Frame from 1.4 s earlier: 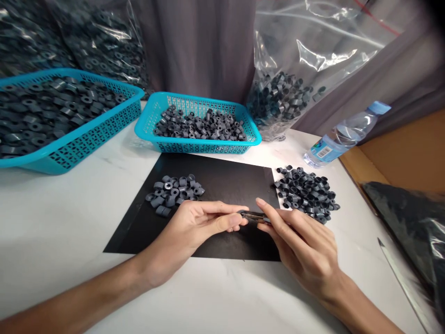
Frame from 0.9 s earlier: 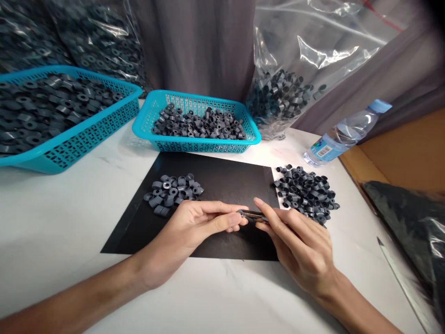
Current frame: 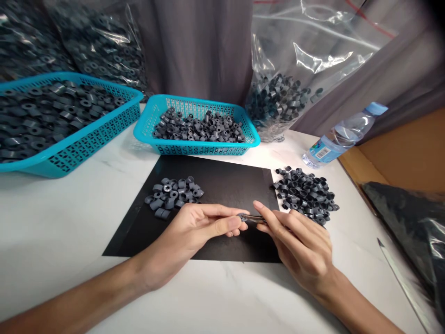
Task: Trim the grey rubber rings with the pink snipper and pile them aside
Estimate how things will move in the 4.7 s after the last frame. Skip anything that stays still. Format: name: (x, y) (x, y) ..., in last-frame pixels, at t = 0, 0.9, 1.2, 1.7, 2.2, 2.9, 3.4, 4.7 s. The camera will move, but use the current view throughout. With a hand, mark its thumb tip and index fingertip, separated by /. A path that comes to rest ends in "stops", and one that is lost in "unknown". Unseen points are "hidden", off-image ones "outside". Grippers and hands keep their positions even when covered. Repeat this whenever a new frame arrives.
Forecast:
pink snipper: (254, 220) (255, 220) (256, 221) (257, 219) (253, 218) (252, 219) (258, 213) (254, 199)
grey rubber ring: (241, 218) (241, 219) (243, 220) (241, 218) (239, 218) (240, 218) (240, 215) (237, 210)
left hand: (240, 222)/(247, 216) (240, 223)/(247, 218) (241, 223)/(247, 218) (241, 221)/(247, 215) (239, 223)/(246, 218) (239, 222)/(245, 222) (239, 220)/(245, 213) (228, 202)/(242, 206)
right hand: (266, 227)/(263, 204) (266, 227)/(260, 205) (268, 228)/(262, 207) (269, 224)/(264, 203) (262, 224)/(255, 203) (262, 224)/(257, 202) (269, 220)/(264, 200) (258, 209)/(254, 185)

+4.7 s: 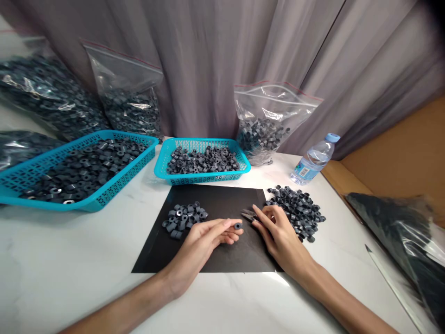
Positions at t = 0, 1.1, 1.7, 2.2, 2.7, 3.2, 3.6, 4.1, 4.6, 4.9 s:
pink snipper: (252, 216) (256, 225) stops
grey rubber ring: (238, 225) (239, 228) (278, 84) (281, 96) (279, 101) (277, 97) hidden hidden hidden hidden
left hand: (230, 219)/(241, 222) (238, 231)/(232, 226) (199, 206)/(198, 209) (200, 204)/(193, 212) (197, 200)/(193, 207) (200, 205)/(194, 206) (198, 201)/(197, 206) (210, 208)/(213, 204) (214, 217)/(218, 212) (215, 220)/(224, 209)
right hand: (257, 225)/(251, 205) (247, 231)/(243, 227) (277, 90)/(276, 89) (285, 94)/(280, 101) (288, 94)/(280, 108) (283, 90)/(280, 105) (301, 104)/(281, 115) (206, 243)/(207, 226) (237, 221)/(234, 211) (230, 232)/(224, 223)

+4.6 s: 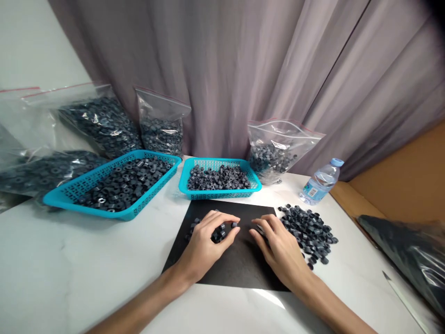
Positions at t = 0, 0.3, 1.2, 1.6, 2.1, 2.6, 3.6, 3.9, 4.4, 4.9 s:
grey rubber ring: (234, 225) (237, 226) (230, 218) (235, 220) (241, 227) (240, 227) (243, 232) stops
left hand: (236, 228)/(240, 223) (237, 230)/(245, 221) (231, 222)/(237, 209) (234, 228)/(236, 213) (243, 233)/(245, 225) (241, 233)/(244, 225) (243, 240)/(245, 233) (244, 239)/(247, 232) (243, 237)/(243, 233) (244, 238)/(242, 234)
right hand: (255, 233)/(252, 224) (250, 244)/(244, 234) (243, 259)/(237, 253) (247, 251)/(242, 243) (251, 247)/(245, 237) (257, 241)/(254, 233) (252, 237)/(248, 226) stops

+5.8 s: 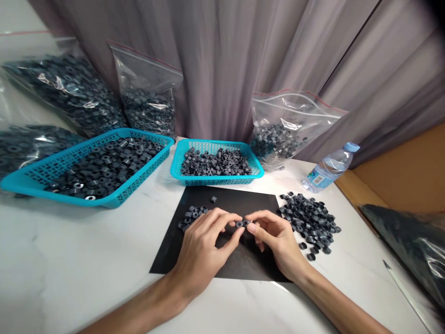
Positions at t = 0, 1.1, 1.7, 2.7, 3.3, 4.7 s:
grey rubber ring: (239, 225) (243, 224) hidden (203, 226) (204, 226) hidden
grey rubber ring: (245, 223) (251, 220) (237, 233) (204, 220) (210, 222) hidden
left hand: (238, 229)/(240, 224) (234, 212)/(247, 215) (237, 216)/(242, 226) (214, 192)/(229, 203) (217, 200)/(232, 205) (231, 213)/(238, 213)
right hand: (250, 227)/(247, 221) (256, 222)/(252, 219) (247, 236)/(238, 229) (219, 210)/(213, 210) (224, 234)/(227, 216) (238, 218)/(227, 213)

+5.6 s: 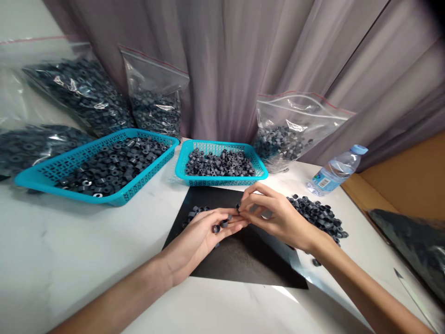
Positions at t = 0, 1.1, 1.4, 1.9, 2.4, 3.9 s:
grey rubber ring: (216, 228) (220, 228) (221, 232) (216, 229) (212, 225) (203, 213)
grey rubber ring: (224, 224) (228, 226) (230, 228) (226, 224) (221, 217) (210, 208)
grey rubber ring: (238, 209) (239, 218) (238, 225) (233, 225) (228, 218) (215, 205)
left hand: (230, 215)/(240, 213) (244, 228)/(244, 212) (246, 232)/(240, 211) (229, 209)/(240, 212) (226, 204)/(237, 201) (215, 197)/(221, 195)
right hand: (245, 212)/(243, 216) (247, 219)/(231, 215) (244, 221)/(225, 219) (246, 213)/(229, 201) (246, 206)/(236, 199) (223, 241)/(230, 214)

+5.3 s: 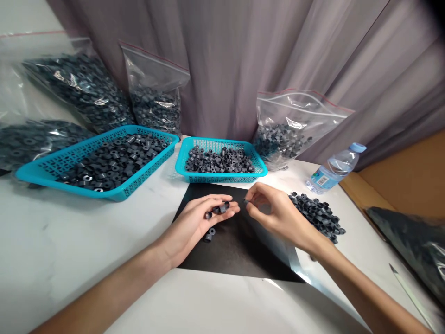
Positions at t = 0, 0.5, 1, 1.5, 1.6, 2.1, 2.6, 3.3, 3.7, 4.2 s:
grey rubber ring: (208, 215) (218, 227) (217, 226) (217, 228) (216, 228) (216, 228) hidden hidden hidden hidden
grey rubber ring: (216, 211) (228, 223) (225, 221) (225, 222) (224, 223) (223, 223) hidden hidden hidden hidden
grey rubber ring: (222, 209) (234, 223) (231, 222) (230, 225) (230, 225) (228, 224) (229, 223) hidden hidden hidden
grey rubber ring: (245, 203) (240, 201) (243, 213) (244, 209) (244, 210) (244, 211) (241, 215) (237, 216) stops
left hand: (223, 201)/(233, 198) (233, 203)/(245, 211) (233, 206)/(242, 211) (233, 207)/(242, 213) (233, 207)/(241, 212) (234, 205)/(241, 209) (236, 208)/(243, 212) (237, 210)/(241, 211) (234, 208)/(240, 209) (237, 210)/(244, 211)
right hand: (250, 207)/(248, 205) (246, 204)/(243, 202) (247, 213)/(239, 210) (247, 209)/(242, 207) (247, 211)/(241, 210) (246, 211)/(243, 210) (247, 215)/(242, 215) (247, 216)/(234, 219) (242, 217)/(235, 210) (243, 215)/(238, 210)

